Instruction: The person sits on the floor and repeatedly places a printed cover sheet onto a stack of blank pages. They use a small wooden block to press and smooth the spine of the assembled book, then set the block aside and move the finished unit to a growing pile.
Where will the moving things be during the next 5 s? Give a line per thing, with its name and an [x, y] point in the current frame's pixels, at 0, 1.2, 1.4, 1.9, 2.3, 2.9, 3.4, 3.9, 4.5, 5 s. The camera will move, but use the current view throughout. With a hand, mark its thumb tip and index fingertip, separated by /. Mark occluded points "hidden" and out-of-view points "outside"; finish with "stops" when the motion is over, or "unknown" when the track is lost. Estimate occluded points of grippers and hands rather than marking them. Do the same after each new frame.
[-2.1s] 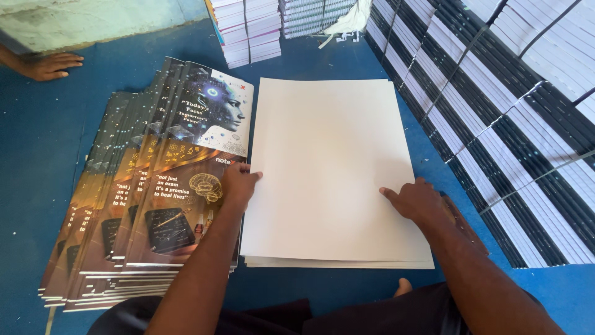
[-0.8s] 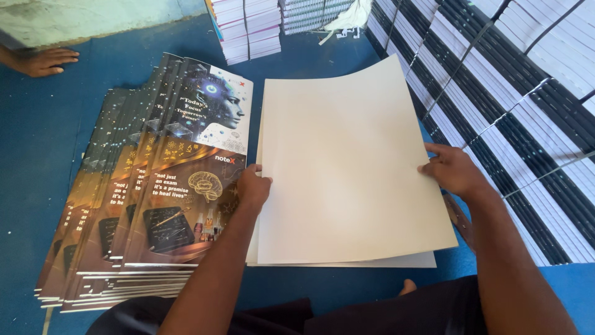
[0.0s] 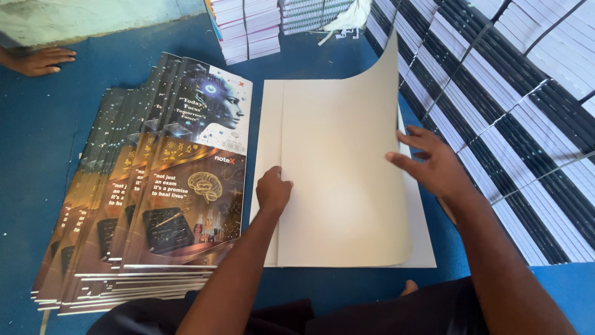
bunch of printed cover sheets: [351, 169] [337, 161] [334, 161] [324, 162] [325, 164] stops
left hand: [290, 184]/[277, 170] [291, 181]/[301, 176] [292, 165]/[299, 170] [295, 164]/[294, 173] [295, 165]/[283, 167] [288, 175]/[274, 164] [286, 176]/[274, 164] [285, 177]/[275, 165] [304, 191]/[302, 177] [318, 197]/[305, 178]
right hand: [388, 156]/[400, 136] [314, 183]/[307, 165] [309, 183]/[304, 166] [319, 163]/[324, 146] [322, 165]/[342, 135] [316, 170]/[334, 139] [315, 172]/[332, 140] [315, 173]/[332, 142] [314, 174]/[331, 148] [317, 176]/[333, 151]

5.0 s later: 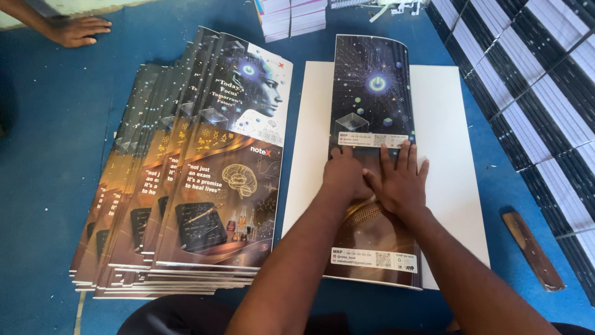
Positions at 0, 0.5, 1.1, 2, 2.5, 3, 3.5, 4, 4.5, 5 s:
small wooden block: [532, 250] [532, 250] [532, 250] [457, 177] [413, 186] [413, 157] [414, 126] [413, 101] [408, 86] [408, 79]
left hand: [367, 197]/[352, 174] [369, 205]/[363, 154] stops
right hand: [366, 173]/[385, 145] [389, 173]/[397, 158] [496, 214]/[512, 207] [449, 181]/[446, 170] [415, 193]/[401, 171] [415, 165]/[403, 143] [416, 136]/[407, 112] [414, 114]/[411, 92] [412, 101]/[410, 78] [410, 88]/[410, 69]

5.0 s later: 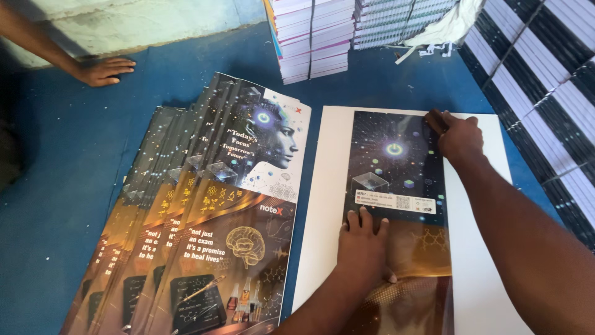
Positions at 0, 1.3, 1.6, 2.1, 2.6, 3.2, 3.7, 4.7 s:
bunch of printed cover sheets: [400, 221] [402, 234] [402, 229] [402, 230] [403, 229] [405, 228] [410, 230] [390, 223]
small wooden block: [443, 129] [444, 196] [440, 226] [444, 269] [448, 310] outside [497, 332] outside
left hand: [393, 282]/[384, 216] [393, 277]/[387, 213] [392, 274]/[385, 212] [388, 264]/[385, 211] [391, 263]/[385, 212] [392, 262]/[384, 210] [409, 259]/[402, 239] [439, 226]/[428, 197]
right hand: [443, 134]/[444, 112] [443, 195]/[435, 180] [448, 230]/[434, 213] [448, 275]/[434, 262] [442, 302]/[439, 298] outside outside/[494, 323] [508, 298]/[540, 299]

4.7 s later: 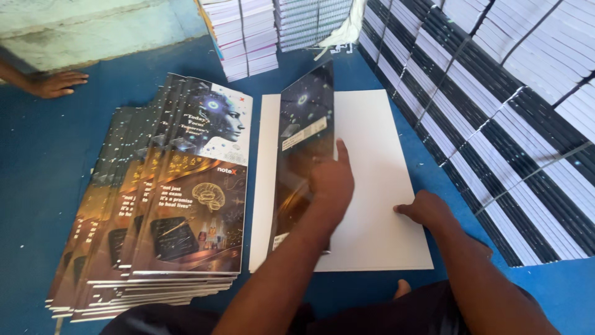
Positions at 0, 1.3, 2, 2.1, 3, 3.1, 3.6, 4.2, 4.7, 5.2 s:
bunch of printed cover sheets: [303, 160] [207, 166] [200, 168] stops
bunch of printed cover sheets: [337, 174] [337, 174] [337, 174] [337, 174] [331, 175] [332, 174] [331, 171] [335, 175] [346, 171] [351, 170]
left hand: [339, 163]/[331, 145] [189, 181]/[169, 158] [240, 199]/[239, 186] [251, 191]/[251, 190] [263, 199]/[254, 198] [264, 196]/[254, 194] [257, 192]/[257, 194] [265, 192]/[262, 200] [281, 191]/[270, 199] [294, 195]/[281, 177]
right hand: [396, 211]/[417, 210] [406, 206]/[418, 202] [399, 207]/[418, 202] [399, 207]/[418, 202] [396, 205]/[413, 205] [396, 203]/[415, 203] [399, 192]/[415, 201] [404, 183]/[413, 173] [411, 159]/[414, 155] [393, 157]/[396, 145]

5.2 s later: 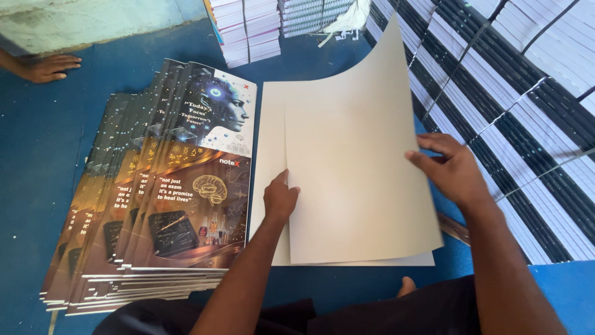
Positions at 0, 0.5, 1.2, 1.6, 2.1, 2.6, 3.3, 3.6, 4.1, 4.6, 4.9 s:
bunch of printed cover sheets: [359, 166] [356, 167] [347, 162] [339, 158] [332, 158] [330, 159] [327, 167] stops
left hand: [297, 189]/[284, 170] [297, 192]/[287, 171] [306, 173]/[299, 180] [308, 161]/[307, 174] [309, 166]/[300, 176] [305, 170]/[286, 167] [295, 180]/[288, 175] stops
right hand: [407, 153]/[409, 140] [350, 176]/[369, 150] [330, 191]/[333, 169] [315, 196]/[315, 172] [330, 165]/[335, 143] [331, 161]/[353, 130] [324, 168]/[348, 135] stops

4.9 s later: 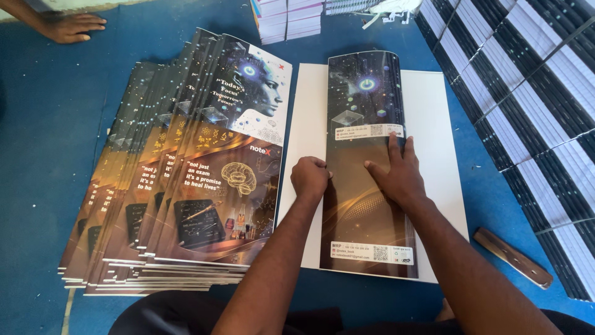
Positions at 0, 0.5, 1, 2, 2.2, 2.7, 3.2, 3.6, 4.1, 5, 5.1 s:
small wooden block: [513, 257] [513, 257] [513, 257] [513, 257] [513, 257] [513, 257] [517, 253] [469, 188] [407, 189] [404, 145] [404, 140]
left hand: [331, 173]/[324, 166] [325, 168]/[325, 163] [340, 169]/[342, 163] [365, 195]/[360, 155] [368, 198]/[360, 154] [362, 201]/[358, 155] [362, 202]/[357, 155] [361, 202]/[356, 155] [361, 201]/[359, 151] stops
right hand: [366, 165]/[395, 132] [365, 166]/[392, 135] [365, 167]/[392, 137] [365, 169]/[387, 142] [382, 163]/[393, 146] [475, 220]/[482, 207] [507, 258]/[507, 241] [463, 190]/[452, 168] [405, 196]/[391, 177] [405, 154]/[393, 134] [404, 150]/[393, 131]

